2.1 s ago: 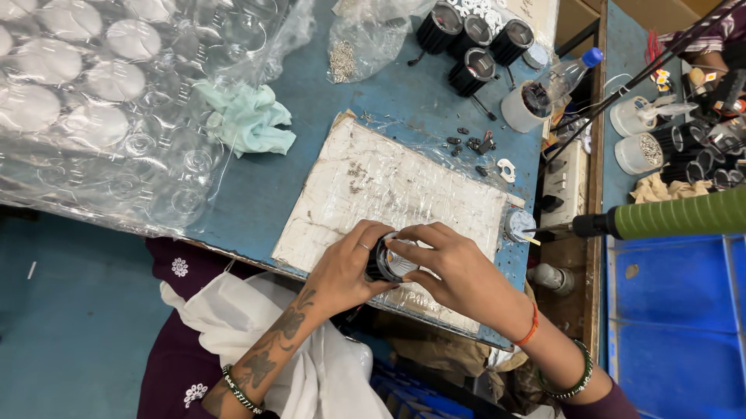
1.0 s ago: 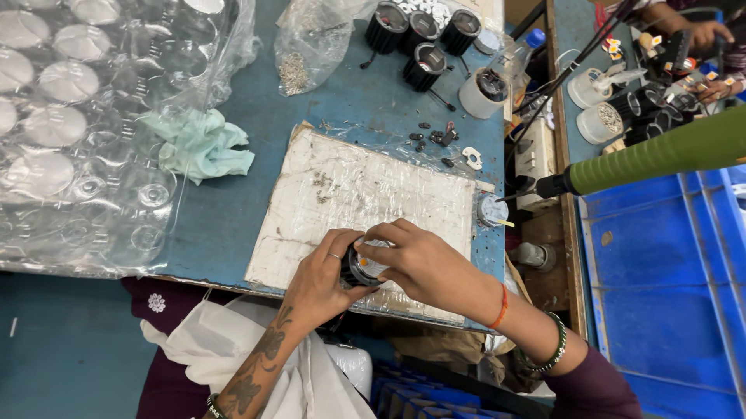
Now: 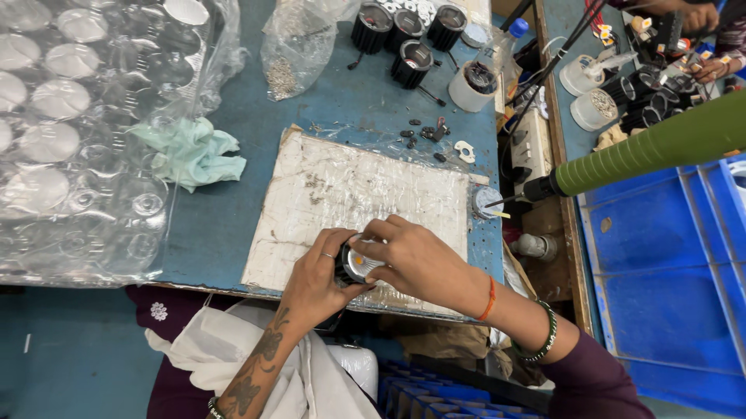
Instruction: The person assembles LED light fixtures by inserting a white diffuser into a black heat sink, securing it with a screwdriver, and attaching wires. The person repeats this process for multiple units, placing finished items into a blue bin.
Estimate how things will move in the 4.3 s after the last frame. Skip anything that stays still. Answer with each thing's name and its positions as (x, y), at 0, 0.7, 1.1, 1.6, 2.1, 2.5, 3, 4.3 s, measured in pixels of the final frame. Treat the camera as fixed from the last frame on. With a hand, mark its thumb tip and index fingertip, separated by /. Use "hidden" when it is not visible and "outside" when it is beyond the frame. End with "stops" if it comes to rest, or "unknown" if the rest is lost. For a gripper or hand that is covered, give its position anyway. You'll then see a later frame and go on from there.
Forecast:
left hand: (371, 285)/(353, 232) (369, 290)/(351, 236) (370, 288)/(352, 237) (370, 290)/(351, 237) (370, 289)/(351, 235) (372, 288)/(349, 234) (374, 287)/(349, 233) (370, 280)/(373, 231)
right hand: (377, 279)/(356, 249) (381, 281)/(347, 261) (381, 274)/(346, 264) (385, 274)/(347, 255) (380, 278)/(348, 255) (380, 278)/(348, 252) (378, 279)/(352, 252) (360, 286)/(364, 213)

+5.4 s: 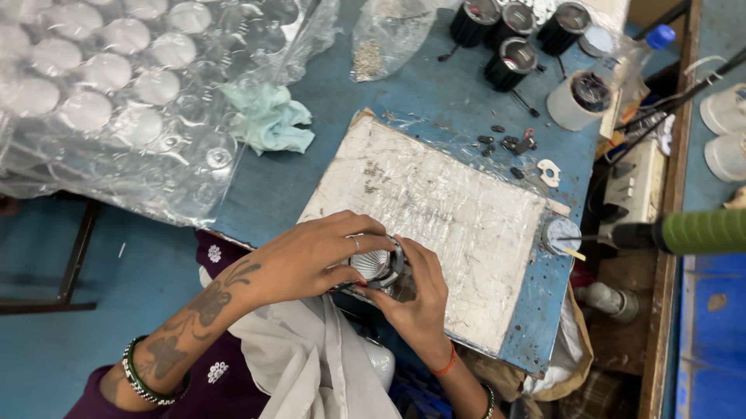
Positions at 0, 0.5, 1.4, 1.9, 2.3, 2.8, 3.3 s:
silvery white ribbed diffuser: (371, 261) (375, 264) (375, 260) (372, 261) (379, 262) (392, 268) hidden
left hand: (359, 282)/(392, 246) (356, 283)/(395, 251) (364, 277)/(394, 250) (359, 279)/(391, 255) (368, 285)/(393, 257) (388, 305)/(388, 225) (395, 303)/(384, 263)
right hand: (361, 287)/(398, 238) (357, 287)/(393, 239) (354, 289)/(391, 243) (353, 291)/(391, 243) (355, 292)/(391, 244) (410, 281)/(445, 208) (345, 245)/(352, 187)

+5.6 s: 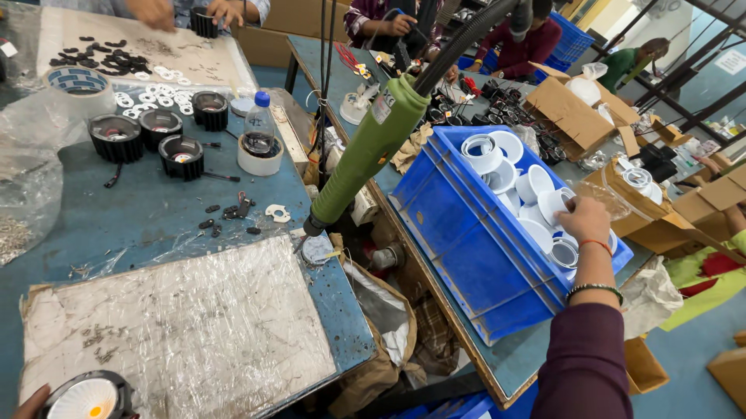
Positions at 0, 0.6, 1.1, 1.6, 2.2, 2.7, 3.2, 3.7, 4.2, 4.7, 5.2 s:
black finned heat sink: hidden (103, 408) outside outside outside outside outside (165, 387) (186, 372) (184, 371) (169, 378)
silvery white ribbed diffuser: hidden (106, 400) (90, 405) (74, 409) (64, 409) (162, 403) hidden hidden hidden hidden hidden
white round trim ring: (556, 206) (386, 351) (180, 386) (185, 383) (154, 409) outside outside (191, 385) (202, 377) (206, 376) (193, 384)
right hand: (557, 212)/(568, 203) (400, 329)/(393, 309) (222, 398)/(208, 382) (186, 416)/(216, 311) (217, 406)/(142, 349) outside/(159, 351) outside/(184, 352) outside/(203, 310) (192, 414)/(204, 308) outside/(205, 308) (185, 418)/(209, 307)

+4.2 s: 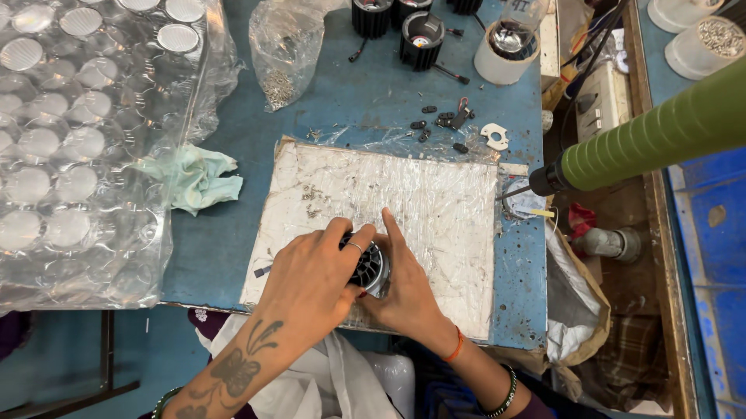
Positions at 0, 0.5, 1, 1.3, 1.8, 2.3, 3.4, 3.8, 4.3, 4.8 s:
black finned heat sink: (362, 263) (362, 261) (350, 262) (351, 258) (354, 259) (366, 257) (387, 260) (372, 263) (375, 262) (379, 260)
white round trim ring: (373, 274) (376, 275) (365, 276) (370, 271) (371, 274) (334, 255) (333, 248) (335, 250) (343, 243) (345, 241)
left hand: (354, 292)/(369, 229) (348, 292)/(384, 231) (345, 295)/(368, 232) (348, 294)/(362, 231) (355, 299)/(363, 224) (339, 302)/(307, 260) (355, 290)/(331, 245) (360, 292)/(334, 240) (363, 287)/(341, 243) (363, 288)/(342, 241)
right hand: (356, 293)/(390, 211) (348, 296)/(391, 212) (350, 294)/(394, 212) (353, 292)/(394, 211) (351, 295)/(389, 213) (353, 293)/(399, 211) (368, 296)/(407, 224) (359, 285)/(372, 229) (362, 280)/(376, 229) (363, 281)/(380, 228)

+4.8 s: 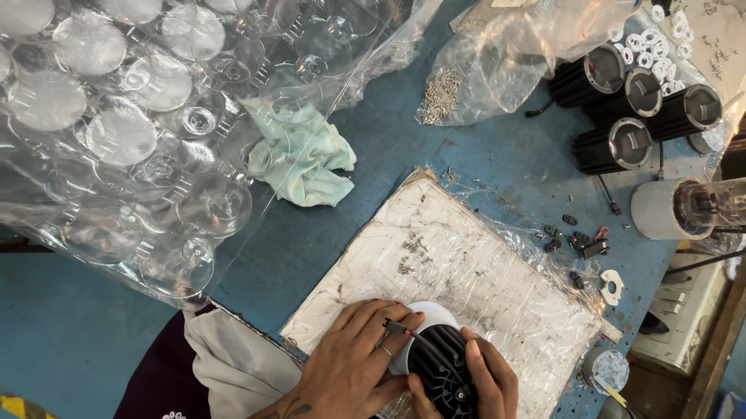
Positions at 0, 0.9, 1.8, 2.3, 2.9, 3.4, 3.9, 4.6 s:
black finned heat sink: (445, 369) (459, 372) (451, 375) (431, 365) (445, 369) (431, 361) (430, 354) (445, 362)
white round trim ring: (423, 326) (431, 325) (426, 328) (416, 342) (435, 351) (422, 336) (419, 331) (418, 354)
left hand: (410, 386)/(417, 318) (417, 391)/(419, 317) (411, 388)/(411, 324) (398, 391)/(422, 319) outside/(438, 316) (418, 395)/(448, 322) (414, 383)/(448, 313) (392, 290)/(397, 279)
right hand: (412, 373)/(472, 343) (494, 361)/(478, 338) (404, 382)/(491, 346) (482, 388)/(497, 355) (427, 407)/(486, 350) (424, 388)/(466, 335) (427, 383)/(465, 329) outside

